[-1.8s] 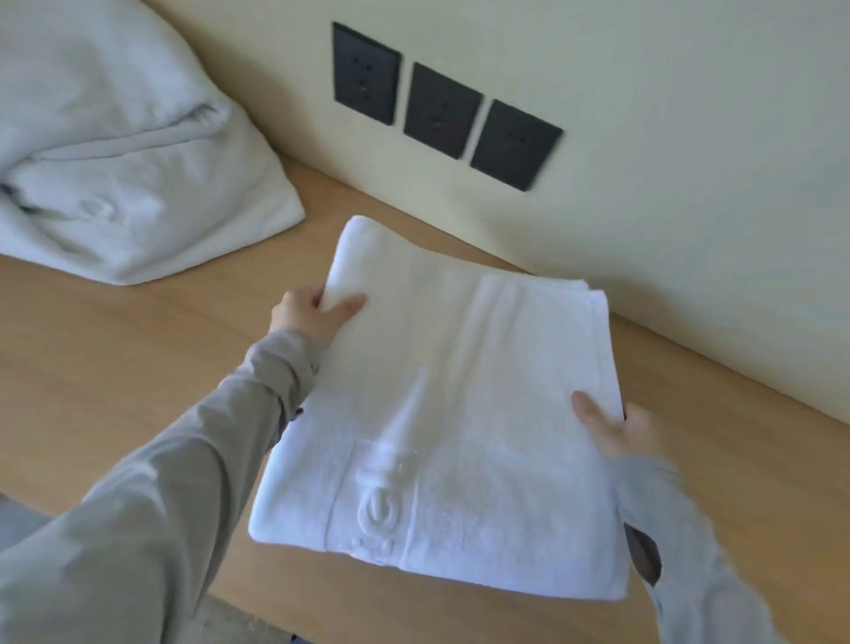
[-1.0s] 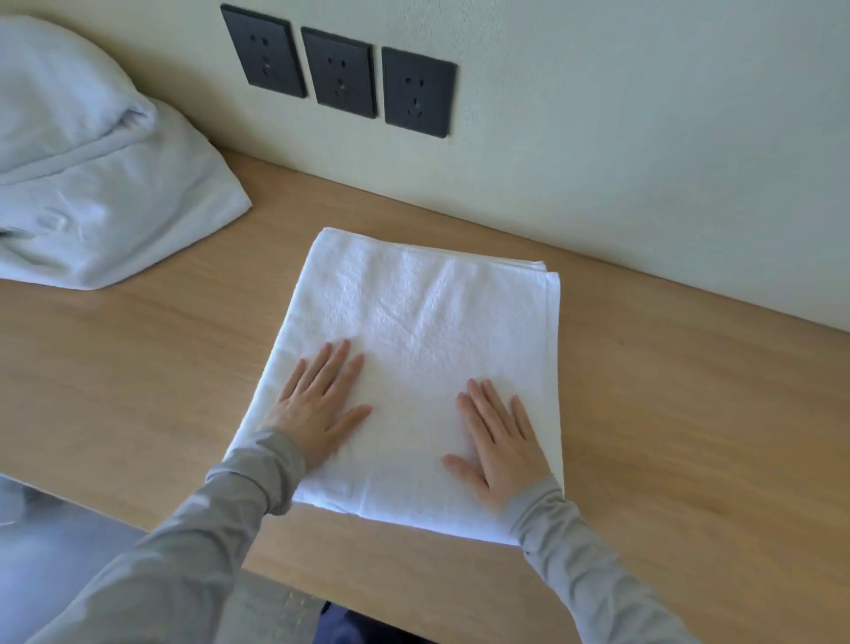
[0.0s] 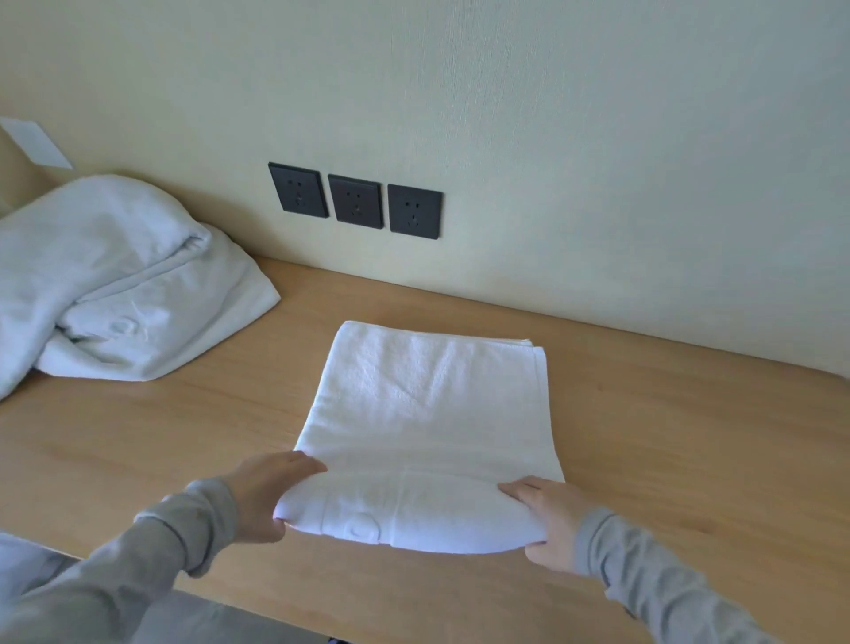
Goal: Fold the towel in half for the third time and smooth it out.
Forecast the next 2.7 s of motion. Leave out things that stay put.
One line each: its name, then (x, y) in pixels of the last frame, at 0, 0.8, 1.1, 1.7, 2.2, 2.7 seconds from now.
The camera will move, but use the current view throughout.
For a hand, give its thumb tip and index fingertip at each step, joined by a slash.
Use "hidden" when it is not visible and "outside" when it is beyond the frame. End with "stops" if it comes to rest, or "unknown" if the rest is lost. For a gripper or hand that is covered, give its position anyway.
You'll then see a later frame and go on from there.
white towel with embossed lettering: (429, 436) (436, 390) (433, 389) (452, 381) (426, 357) (426, 357)
left hand: (289, 514)/(333, 472) (338, 307)/(339, 320) (337, 318)/(339, 333) (440, 350)/(434, 331) (430, 350)/(435, 319) (402, 349)/(390, 311)
right hand: (517, 534)/(489, 480) (531, 350)/(545, 350) (524, 346)/(536, 345) (526, 342)/(543, 348) (444, 354)/(454, 323) (480, 365)/(504, 337)

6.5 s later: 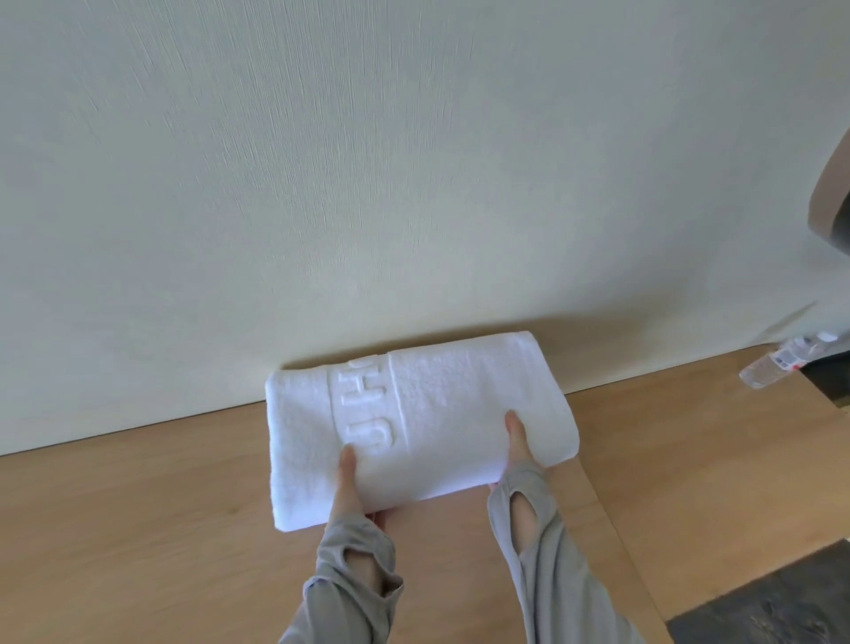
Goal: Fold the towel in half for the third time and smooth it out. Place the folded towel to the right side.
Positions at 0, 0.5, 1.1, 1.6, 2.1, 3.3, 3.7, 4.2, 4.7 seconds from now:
white towel with embossed lettering: (418, 425) (340, 453) (207, 499) stops

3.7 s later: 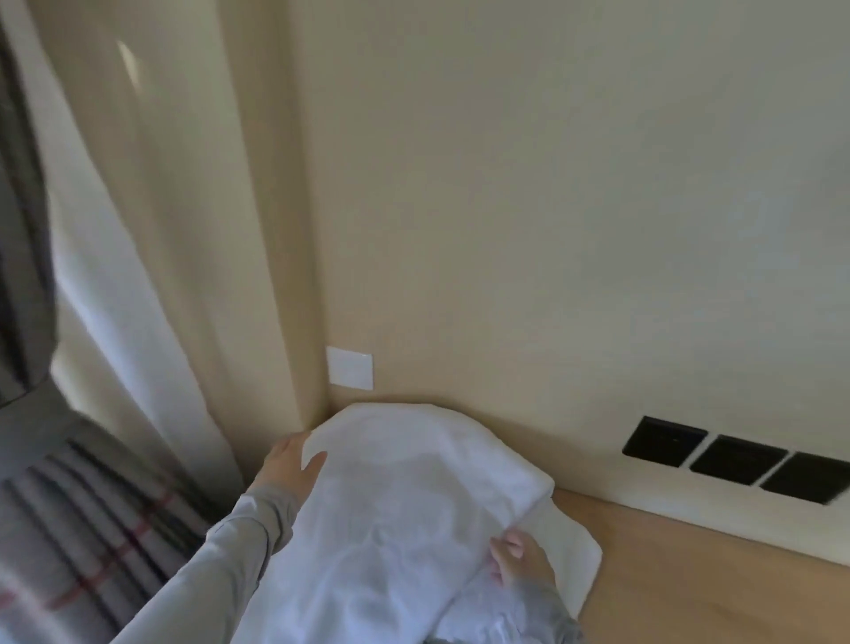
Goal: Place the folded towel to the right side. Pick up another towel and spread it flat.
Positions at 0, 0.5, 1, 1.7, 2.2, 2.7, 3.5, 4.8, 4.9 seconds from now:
white bath towel: (392, 518) (381, 508) (413, 509) (430, 516) (557, 477) outside outside outside outside
left hand: (321, 450)/(305, 432) (324, 442)/(315, 428) (374, 408)/(369, 422) (377, 417)/(375, 421) (471, 293)/(467, 324) outside outside outside outside
right hand: (487, 543)/(493, 546) (459, 488)/(472, 484) (510, 494)/(512, 466) (564, 462)/(566, 446) outside/(846, 437) outside outside outside outside

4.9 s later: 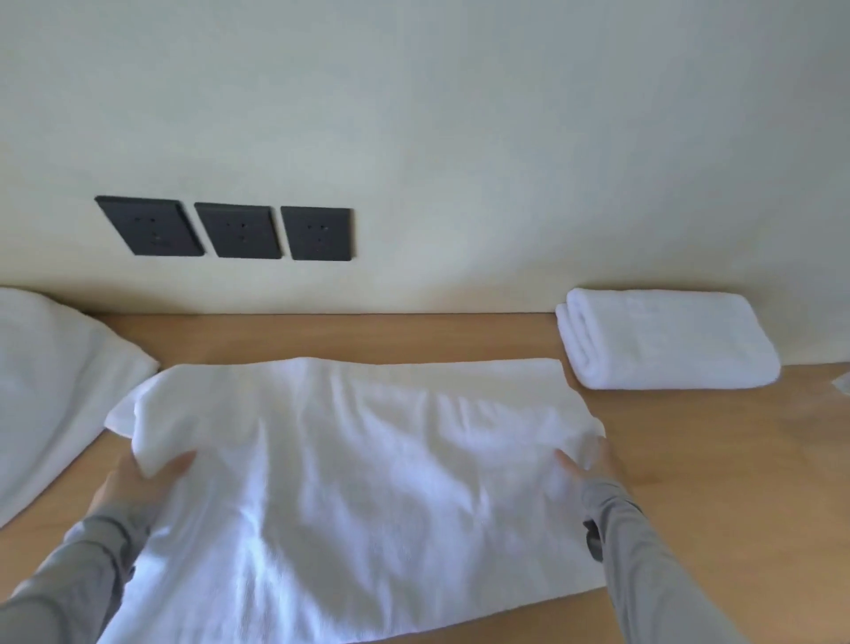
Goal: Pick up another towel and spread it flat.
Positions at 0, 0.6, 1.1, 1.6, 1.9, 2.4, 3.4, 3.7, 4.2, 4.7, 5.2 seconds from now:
white bath towel: (365, 491) (377, 505) (354, 465) (309, 437) (312, 426) (261, 468) (244, 441) (208, 455) (209, 479) (304, 456) (314, 460)
left hand: (198, 451)/(163, 456) (193, 470)/(140, 462) (148, 418)/(136, 394) (143, 426)/(139, 414) (159, 425)/(155, 430) (94, 502)/(100, 528) (139, 360)/(129, 364) (143, 370)/(133, 373) (144, 391)/(147, 390) (179, 408)/(183, 400) (162, 402)/(158, 393)
right hand: (552, 450)/(594, 437) (542, 459)/(577, 424) (204, 415)/(231, 364) (155, 410)/(137, 363) (167, 390)/(120, 379) (249, 351)/(221, 351) (154, 381)/(145, 377) (141, 369)/(131, 359) (150, 379)/(160, 375) (196, 387)/(193, 385) (189, 401)/(182, 393)

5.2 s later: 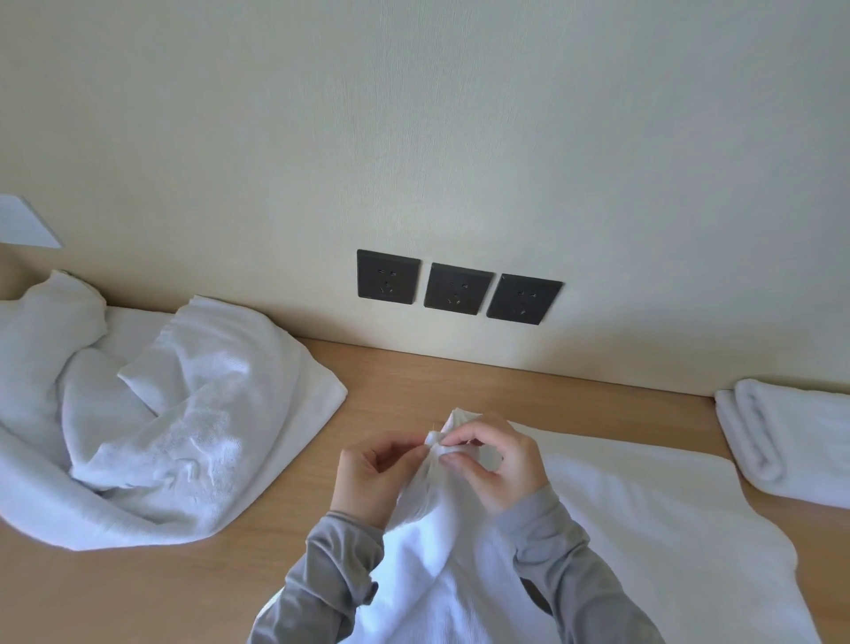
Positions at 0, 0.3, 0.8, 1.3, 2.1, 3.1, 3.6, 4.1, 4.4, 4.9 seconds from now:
white bath towel: (591, 544) (586, 547) (589, 555) (602, 547) (494, 567) (558, 516) (682, 399) outside outside outside
left hand: (423, 450)/(432, 445) (429, 462)/(430, 450) (429, 462)/(435, 455) (419, 458)/(427, 458) (412, 483)/(415, 469) (381, 461)/(363, 448) (507, 193)/(480, 217) unknown
right hand: (447, 453)/(448, 447) (447, 449)/(447, 444) (448, 449)/(448, 449) (438, 461)/(449, 461) (444, 418)/(442, 408) (688, 351)/(701, 343) outside outside unknown

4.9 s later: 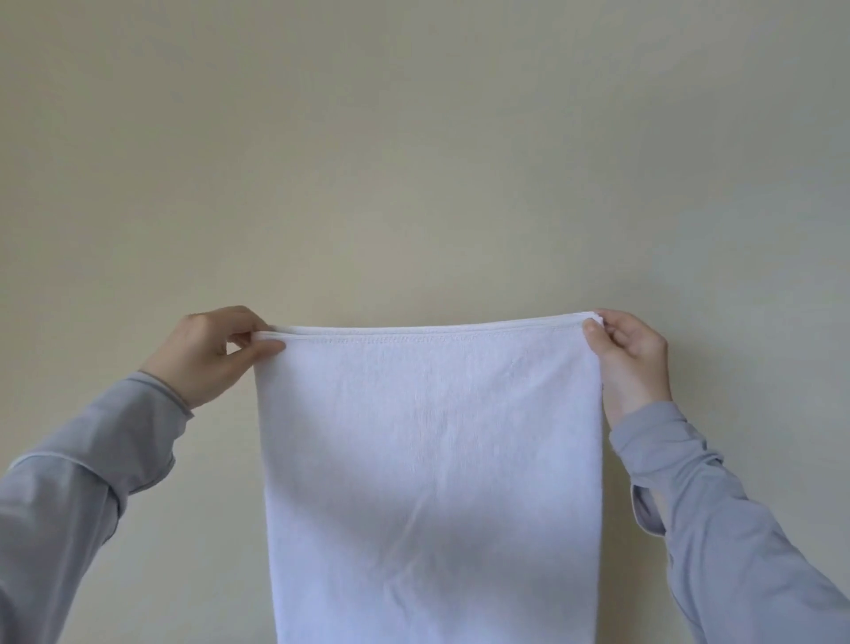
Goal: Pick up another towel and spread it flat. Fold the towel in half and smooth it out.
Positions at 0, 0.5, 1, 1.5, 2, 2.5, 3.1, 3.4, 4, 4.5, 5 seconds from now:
white bath towel: (432, 498) (463, 502) (496, 506) (490, 493) (584, 486) (733, 528) outside outside outside outside outside
left hand: (274, 339)/(271, 348) (320, 351)/(310, 338) (322, 314)/(322, 321) (328, 302)/(319, 305) (446, 320)/(441, 325) (629, 400)/(630, 413) outside outside outside outside outside
right hand: (584, 324)/(586, 312) (621, 333)/(623, 322) (664, 315)/(672, 306) (692, 310)/(700, 298) (780, 323)/(786, 312) (796, 294)/(810, 283) outside outside outside outside outside

